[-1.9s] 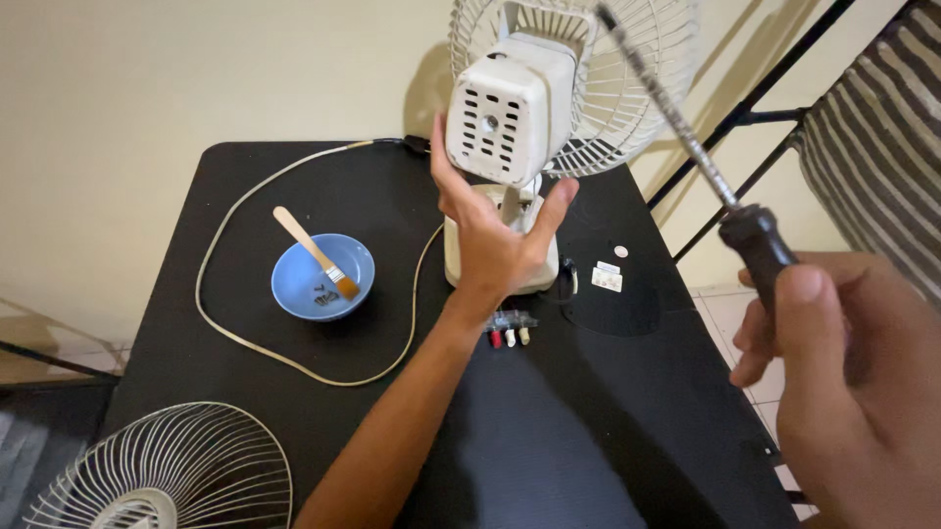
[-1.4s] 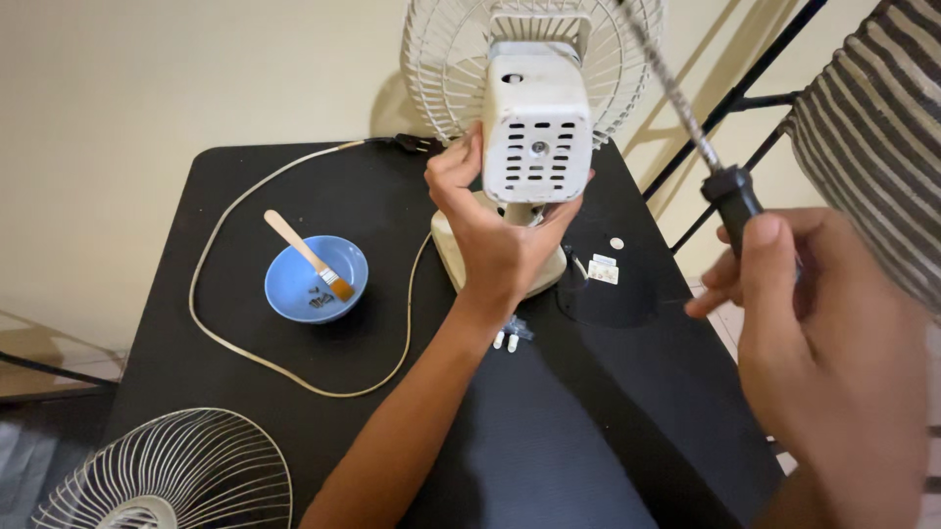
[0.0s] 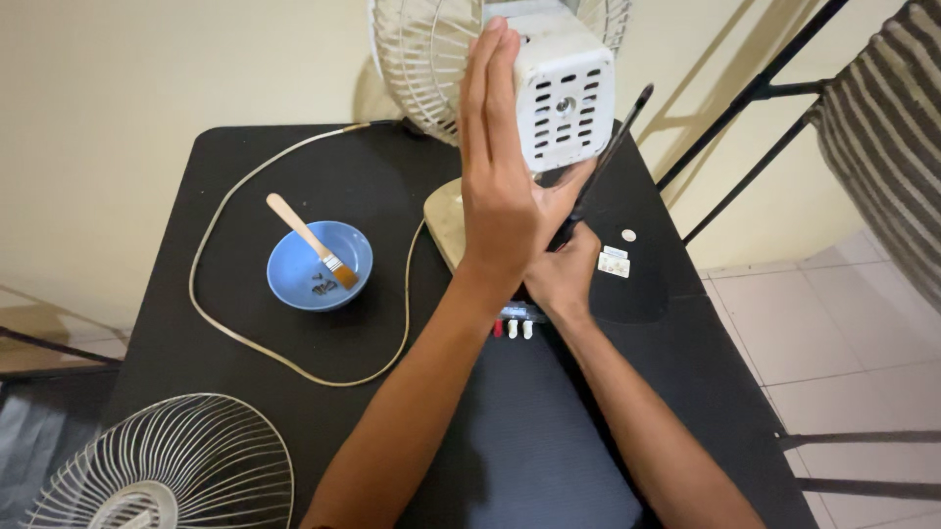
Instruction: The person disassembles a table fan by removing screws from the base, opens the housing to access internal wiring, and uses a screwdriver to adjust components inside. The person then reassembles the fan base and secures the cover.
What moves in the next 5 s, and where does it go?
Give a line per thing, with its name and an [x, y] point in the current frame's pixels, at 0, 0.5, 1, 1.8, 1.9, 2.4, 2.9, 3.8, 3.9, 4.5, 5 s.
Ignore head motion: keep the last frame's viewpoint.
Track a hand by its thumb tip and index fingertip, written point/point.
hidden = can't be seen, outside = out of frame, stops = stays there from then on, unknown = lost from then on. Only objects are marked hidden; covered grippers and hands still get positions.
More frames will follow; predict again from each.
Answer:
white table fan: [522, 125] [500, 128] [484, 126] [493, 124] [502, 124] [496, 122] [458, 111] stops
black and red screwdriver: [581, 198] [569, 187] [547, 187] [545, 168] [549, 166] [641, 128] [723, 151] [702, 155] [698, 154] [693, 152] [696, 163]
left hand: [595, 143]/[507, 52] [526, 155]/[437, 23] [527, 131]/[418, 58] [523, 161]/[435, 104] [514, 163]/[452, 135] [521, 175]/[497, 158] [507, 165]/[456, 156] [534, 149]/[489, 25] [531, 146]/[488, 24] [530, 129]/[499, 27] [527, 129]/[500, 31]
right hand: [514, 228]/[534, 233] [489, 221]/[529, 232] [476, 214]/[500, 218] [492, 208]/[504, 211] [495, 203]/[520, 210] [646, 135]/[639, 175] [733, 190]/[765, 150] [696, 185]/[747, 138] [700, 191]/[743, 142] [698, 190]/[737, 153] [720, 190]/[766, 148]

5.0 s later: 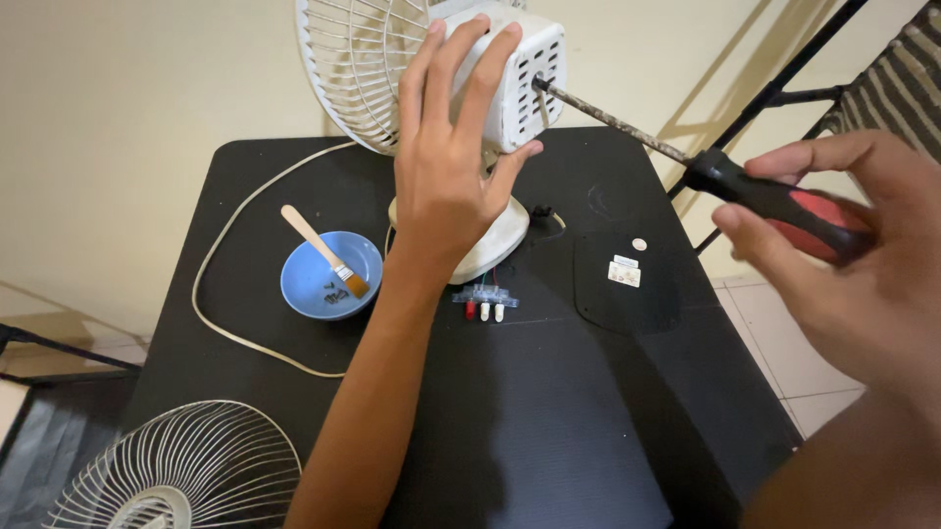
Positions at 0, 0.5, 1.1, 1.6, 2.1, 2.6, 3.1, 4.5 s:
black and red screwdriver: [709, 170] [717, 153] [707, 164] [713, 152] [717, 154] [734, 159] [723, 165] [706, 161]
right hand: [735, 197]/[781, 153] [771, 158]/[785, 154] [771, 177]/[784, 192] [736, 192]/[791, 155] [767, 162]/[767, 180] [763, 201]/[824, 172] [767, 180]/[777, 180] [754, 170]/[775, 192]

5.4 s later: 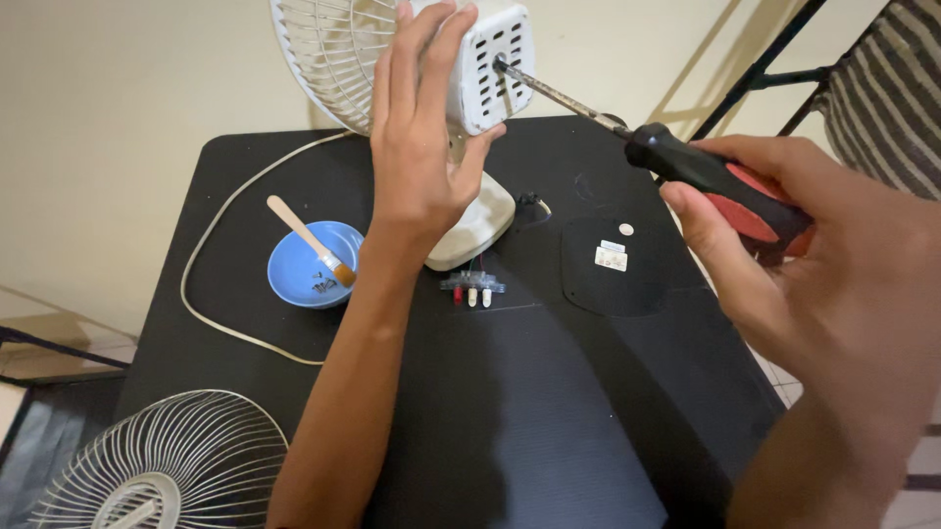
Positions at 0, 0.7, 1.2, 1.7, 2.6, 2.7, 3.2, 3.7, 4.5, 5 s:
white table fan: [453, 110] [449, 113] [444, 115] [426, 200] [426, 200] [426, 200] [426, 200] [426, 200] [448, 154] [453, 146]
black and red screwdriver: [650, 147] [642, 153] [664, 162] [513, 273] [411, 367] [410, 367] [407, 370] [427, 358] stops
left hand: [495, 127]/[462, 33] [495, 125]/[459, 30] [498, 152]/[430, 34] [413, 298]/[411, 285] [353, 367]/[348, 356] [354, 368]/[347, 357] [397, 373]/[386, 359] [400, 326]/[397, 313] [465, 276]/[442, 259] [464, 280]/[419, 206]
right hand: [670, 189]/[709, 148] [680, 176]/[684, 201] [720, 175]/[709, 176] [555, 271]/[545, 261] [443, 367]/[437, 347] [442, 364]/[435, 345] [441, 351]/[438, 339] [473, 229]/[487, 202] [441, 174]/[442, 160] [446, 129]/[450, 127]

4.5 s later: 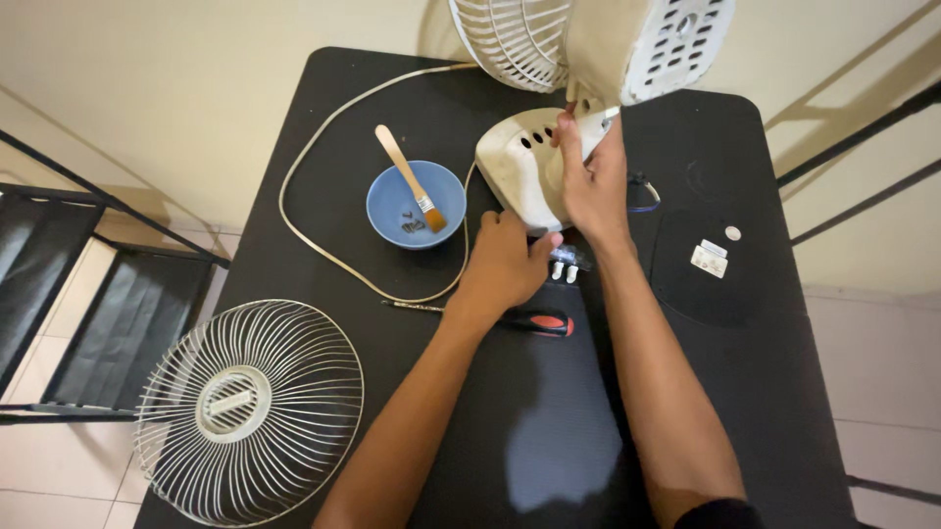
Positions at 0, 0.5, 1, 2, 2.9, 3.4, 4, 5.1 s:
white table fan: [588, 100] [616, 94] [638, 110] [605, 125] [594, 128] [582, 154] [578, 146] [556, 159]
switch block with red and white buttons: [568, 262] [568, 262] [568, 262] [568, 262] [568, 262] [582, 298] [558, 247] [552, 274]
left hand: [555, 241]/[533, 216] [564, 249]/[539, 156] [569, 226]/[573, 190] [538, 221]/[550, 196] [527, 210]/[529, 174] [528, 242]/[495, 198] [539, 258]/[524, 234] [498, 256]/[486, 237]
right hand: [565, 121]/[569, 105] [607, 69]/[606, 67] [630, 94]/[612, 101] [630, 64]/[600, 100] [741, 110]/[737, 106] [626, 282]/[637, 268] [601, 254]/[615, 248] [545, 209]/[543, 162]

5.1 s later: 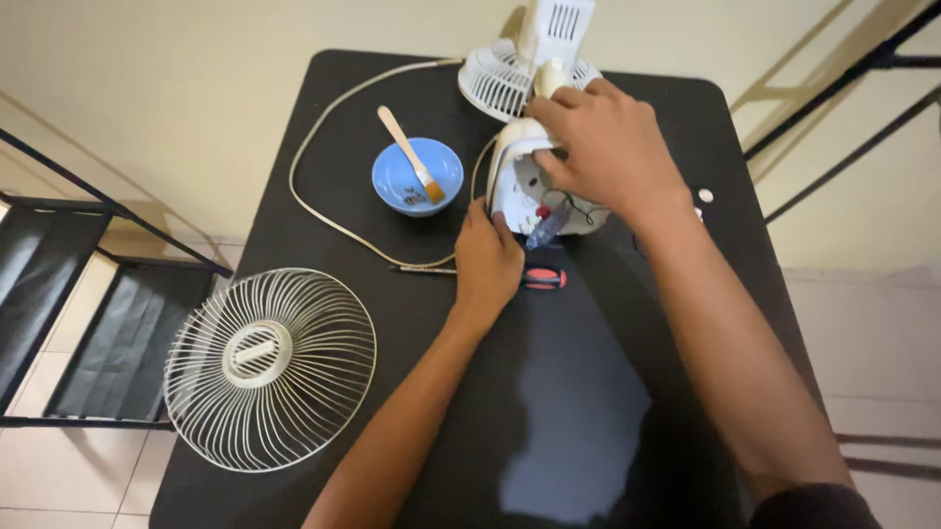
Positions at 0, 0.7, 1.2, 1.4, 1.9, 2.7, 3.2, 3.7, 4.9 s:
white table fan: [547, 118] [559, 91] [598, 74] [588, 93] [595, 80] [586, 104] [572, 118] [562, 123] [587, 90]
switch block with red and white buttons: [547, 226] [535, 191] [554, 159] [542, 250] stops
left hand: [498, 211]/[487, 197] [513, 193]/[502, 170] [485, 191]/[549, 172] [509, 202]/[549, 181] [581, 178]/[565, 135] [532, 169]/[532, 109] [510, 173]/[515, 131] [505, 169]/[508, 152] [519, 98]/[511, 97]
right hand: [540, 153]/[537, 112] [622, 92]/[620, 71] [686, 90]/[678, 86] [677, 109]/[671, 101] [675, 125]/[665, 118] [631, 180]/[633, 162] [593, 207]/[594, 204] [600, 202]/[606, 192] [675, 96]/[633, 112]

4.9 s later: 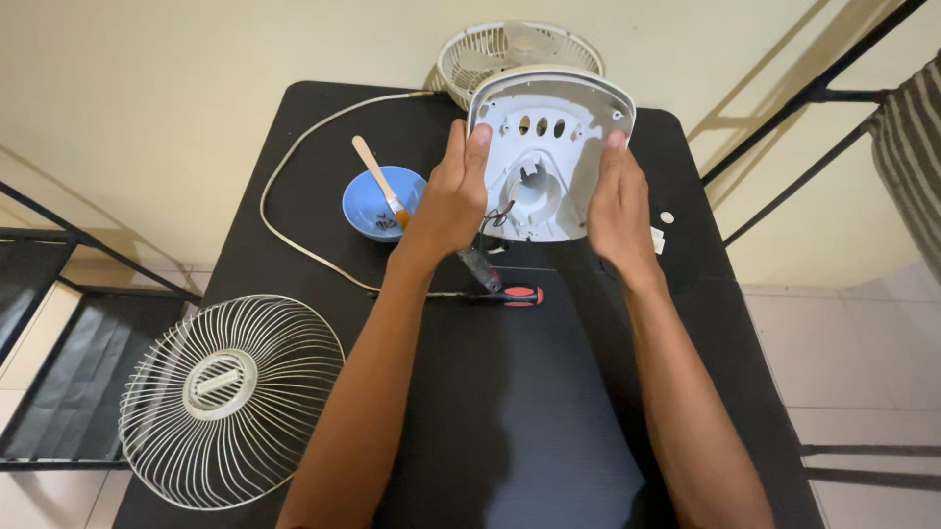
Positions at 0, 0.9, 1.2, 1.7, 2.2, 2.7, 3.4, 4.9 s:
white table fan: [541, 129] [527, 162] [526, 173] [539, 156] [523, 143] [517, 140] [523, 142] [529, 133]
switch block with red and white buttons: [479, 269] [479, 269] [479, 269] [487, 292] [511, 295] [512, 242] [545, 192] [528, 202]
left hand: [477, 138]/[472, 136] [462, 185]/[476, 166] [478, 222]/[473, 186] [466, 278]/[458, 244] [475, 254]/[488, 244] [484, 172]/[488, 197] [471, 245]/[445, 213] [520, 201]/[508, 155]
right hand: [618, 135]/[585, 148] [589, 205]/[602, 184] [576, 219]/[581, 208] [600, 202]/[608, 189] [592, 204]/[626, 169] [548, 211]/[556, 147] [558, 180]/[569, 150] [545, 168]/[551, 176]

